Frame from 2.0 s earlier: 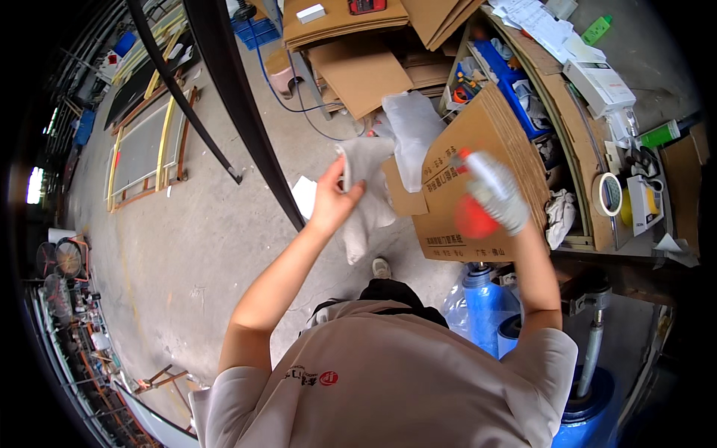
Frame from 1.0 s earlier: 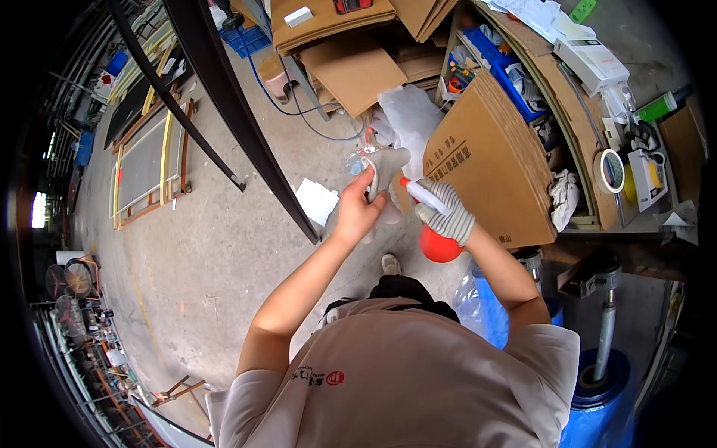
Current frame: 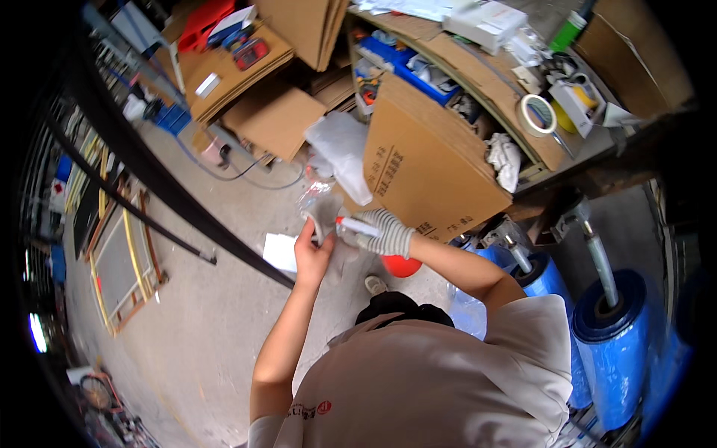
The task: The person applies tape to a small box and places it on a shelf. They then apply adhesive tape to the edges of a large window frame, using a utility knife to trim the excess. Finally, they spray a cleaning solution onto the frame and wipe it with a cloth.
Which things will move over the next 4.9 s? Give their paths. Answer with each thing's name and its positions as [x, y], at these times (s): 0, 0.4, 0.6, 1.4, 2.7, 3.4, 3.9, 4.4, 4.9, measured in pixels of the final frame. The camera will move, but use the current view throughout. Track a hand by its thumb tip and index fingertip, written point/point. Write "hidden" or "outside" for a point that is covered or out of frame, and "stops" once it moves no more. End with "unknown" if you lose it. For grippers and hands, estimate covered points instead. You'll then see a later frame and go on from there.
off-white cleaning cloth: [328, 220] [312, 248] [304, 274] [292, 409] outside outside outside outside outside
red spray bottle: [391, 253] [491, 96] [522, 55] hidden hidden hidden hidden hidden hidden
left hand: [332, 235]/[323, 214] [314, 257]/[304, 238] [301, 280]/[289, 263] [305, 422]/[287, 420] outside outside stops
right hand: [353, 237]/[348, 228] [515, 59]/[525, 52] [536, 19]/[551, 21] [288, 394]/[286, 386] outside outside outside outside outside

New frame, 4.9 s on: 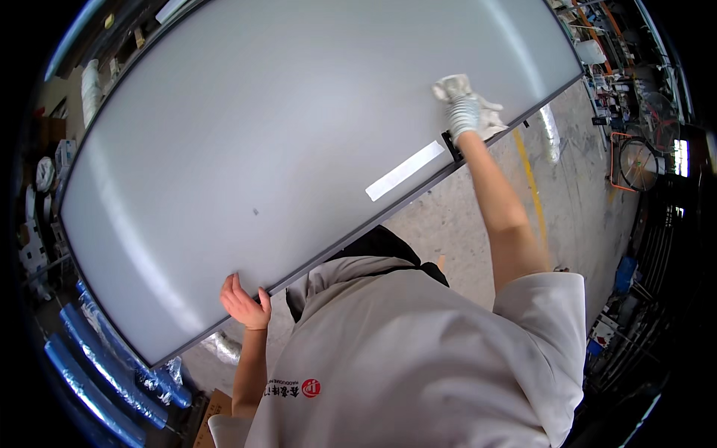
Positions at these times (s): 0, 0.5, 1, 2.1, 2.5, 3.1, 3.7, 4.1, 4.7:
off-white cleaning cloth: [464, 101] [460, 95] [334, 155] [474, 88] [516, 80] [568, 63] [464, 1] outside [461, 13]
left hand: [258, 287]/[235, 274] [267, 286]/[239, 273] [272, 281]/[245, 269] [425, 179]/[424, 150] [454, 153]/[458, 123] [462, 147]/[465, 130] [463, 159]/[462, 144] [451, 160]/[456, 156] [488, 141]/[485, 126]
right hand: [444, 89]/[445, 86] [438, 79]/[435, 76] [326, 171]/[307, 163] [460, 94]/[455, 90] [502, 87]/[500, 72] [559, 56]/[563, 54] [471, 1]/outside outside [469, 22]/[458, 15]

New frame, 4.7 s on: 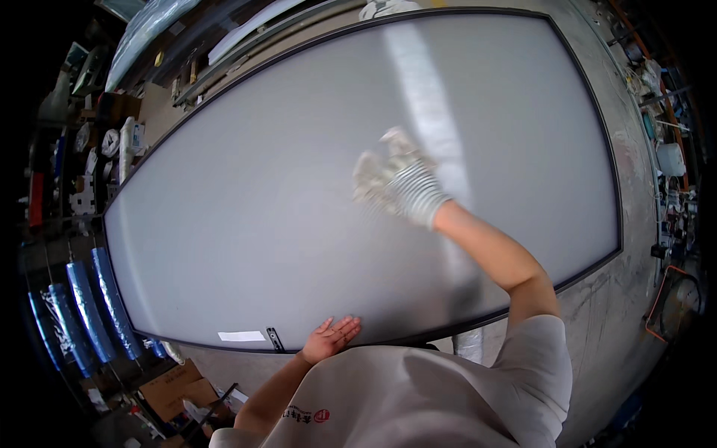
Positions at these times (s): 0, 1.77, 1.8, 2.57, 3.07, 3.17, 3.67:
off-white cleaning cloth: [383, 170] [139, 309] [138, 309] [145, 293] [163, 337] [172, 349] [303, 402]
left hand: [345, 344]/[357, 327] [204, 383]/[195, 379] [203, 383]/[195, 378] [199, 380]/[197, 374] [195, 376]/[194, 371] [197, 377]/[197, 372] [240, 389]/[244, 385]
right hand: [390, 187]/[378, 174] [147, 326]/[145, 324] [145, 326]/[144, 324] [146, 302]/[146, 295] [160, 338]/[161, 331] [164, 347]/[167, 337] [301, 405]/[309, 399]

